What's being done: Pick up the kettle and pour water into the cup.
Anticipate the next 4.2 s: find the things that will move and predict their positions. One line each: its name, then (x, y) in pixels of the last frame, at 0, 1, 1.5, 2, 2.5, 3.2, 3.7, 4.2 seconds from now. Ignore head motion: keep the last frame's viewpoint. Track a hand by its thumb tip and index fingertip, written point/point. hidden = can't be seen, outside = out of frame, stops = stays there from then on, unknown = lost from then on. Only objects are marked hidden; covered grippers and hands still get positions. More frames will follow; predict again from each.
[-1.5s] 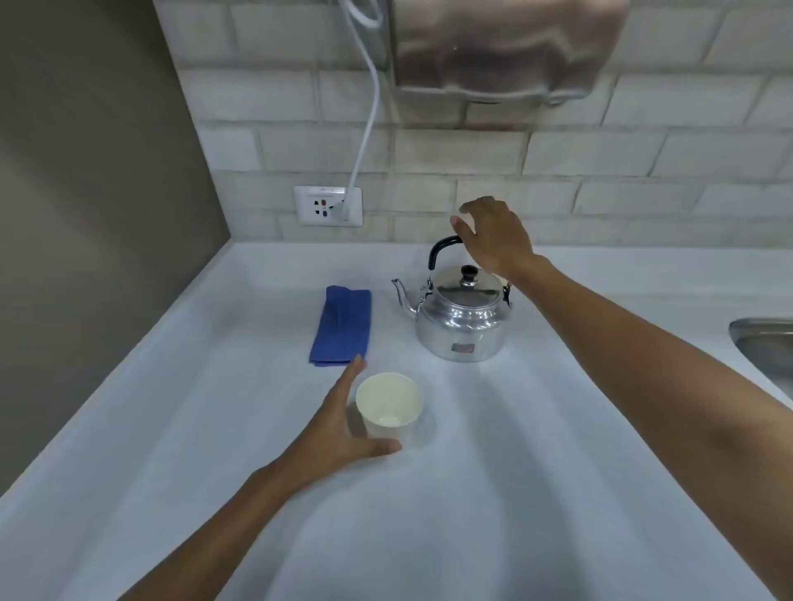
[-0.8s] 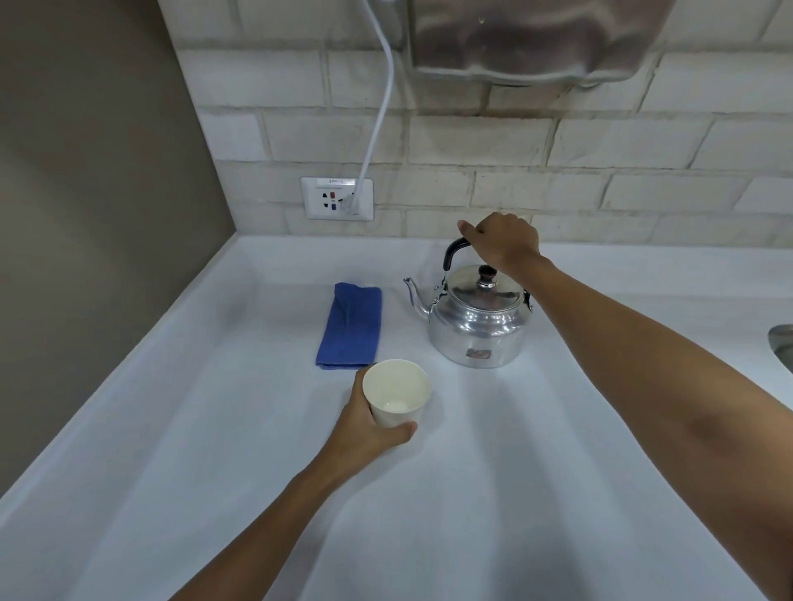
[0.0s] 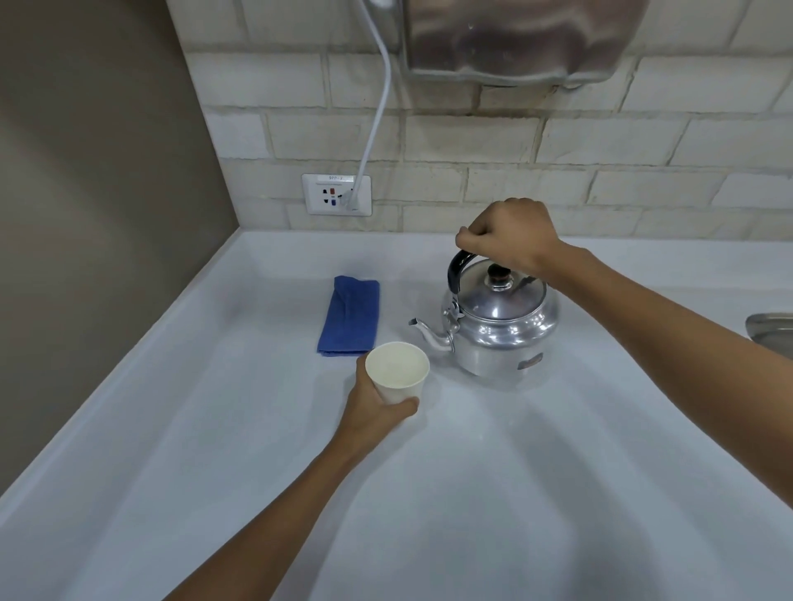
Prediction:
silver kettle with black handle: (501, 325) (510, 316) (515, 315) (521, 312) (525, 308) (529, 307) stops
right hand: (466, 230)/(500, 245) (442, 241)/(478, 242) (445, 240)/(474, 239) (448, 237)/(476, 236) (450, 233)/(476, 232) (448, 230)/(482, 231) stops

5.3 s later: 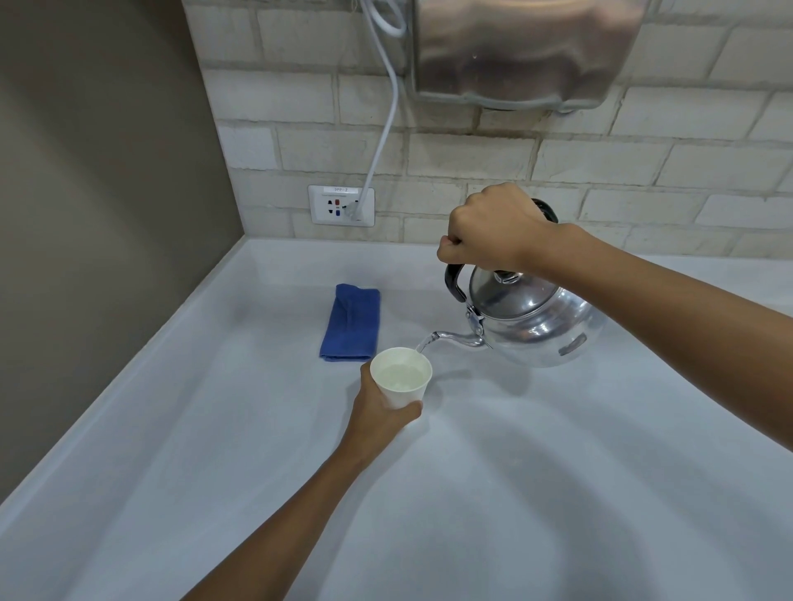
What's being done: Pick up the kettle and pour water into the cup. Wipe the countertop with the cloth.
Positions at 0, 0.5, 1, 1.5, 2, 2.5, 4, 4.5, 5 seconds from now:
silver kettle with black handle: (530, 309) (507, 332) (477, 310) (472, 314) stops
folded blue cloth: (352, 322) (352, 322) (352, 322) (352, 322) (352, 322) (352, 322) (352, 369) (311, 410) (303, 452)
left hand: (420, 406)/(388, 360) (422, 405)/(387, 360) (422, 405)/(385, 359) (423, 405)/(386, 359) (422, 406)/(385, 360) (337, 349)/(329, 318) (364, 370)/(366, 340) (326, 405)/(324, 373) (323, 442)/(316, 402)
right hand: (457, 234)/(484, 234) (455, 240)/(490, 252) (480, 216)/(489, 241) (472, 230)/(482, 252) (462, 226)/(475, 254) (433, 405)/(450, 373) (434, 411)/(453, 374) stops

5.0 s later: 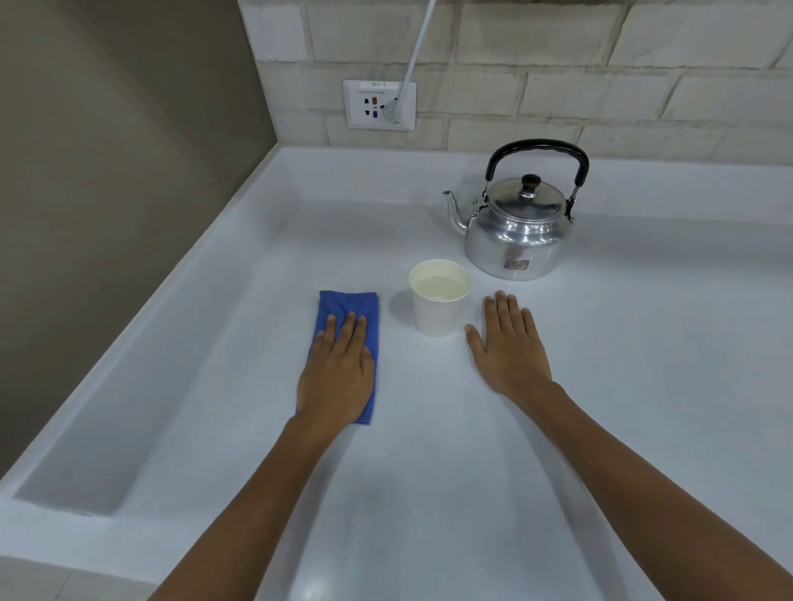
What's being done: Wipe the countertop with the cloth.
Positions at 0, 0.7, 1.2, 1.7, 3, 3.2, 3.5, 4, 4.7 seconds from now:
folded blue cloth: (342, 356) (398, 424) (433, 420) (430, 415) (511, 339) (567, 331) (546, 343) (572, 366) (488, 392)
left hand: (361, 348)/(355, 311) (420, 422)/(418, 386) (463, 416)/(458, 369) (363, 338)/(346, 307) (366, 342)/(348, 311) (366, 342)/(348, 308) (366, 341)/(347, 309) (363, 340)/(347, 308) (512, 388)/(500, 380)
right hand: (472, 326)/(494, 295) (473, 327)/(493, 295) (482, 324)/(496, 295) (383, 404)/(419, 355) (489, 342)/(479, 303) (557, 330)/(547, 294) (528, 345)/(528, 304) (552, 366)/(553, 330) (532, 315)/(535, 289)

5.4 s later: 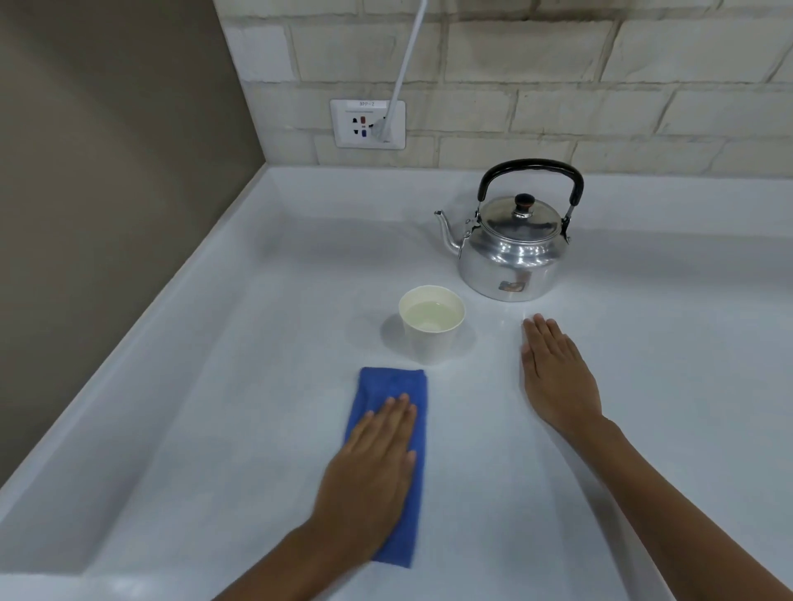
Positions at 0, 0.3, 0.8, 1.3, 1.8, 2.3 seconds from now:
folded blue cloth: (383, 459) (376, 399) (357, 313) (376, 311) (373, 267) (375, 259)
left hand: (407, 442)/(404, 417) (404, 383)/(393, 368) (378, 301)/(377, 274) (389, 305)/(403, 276) (387, 258)/(390, 236) (389, 251)/(392, 230)

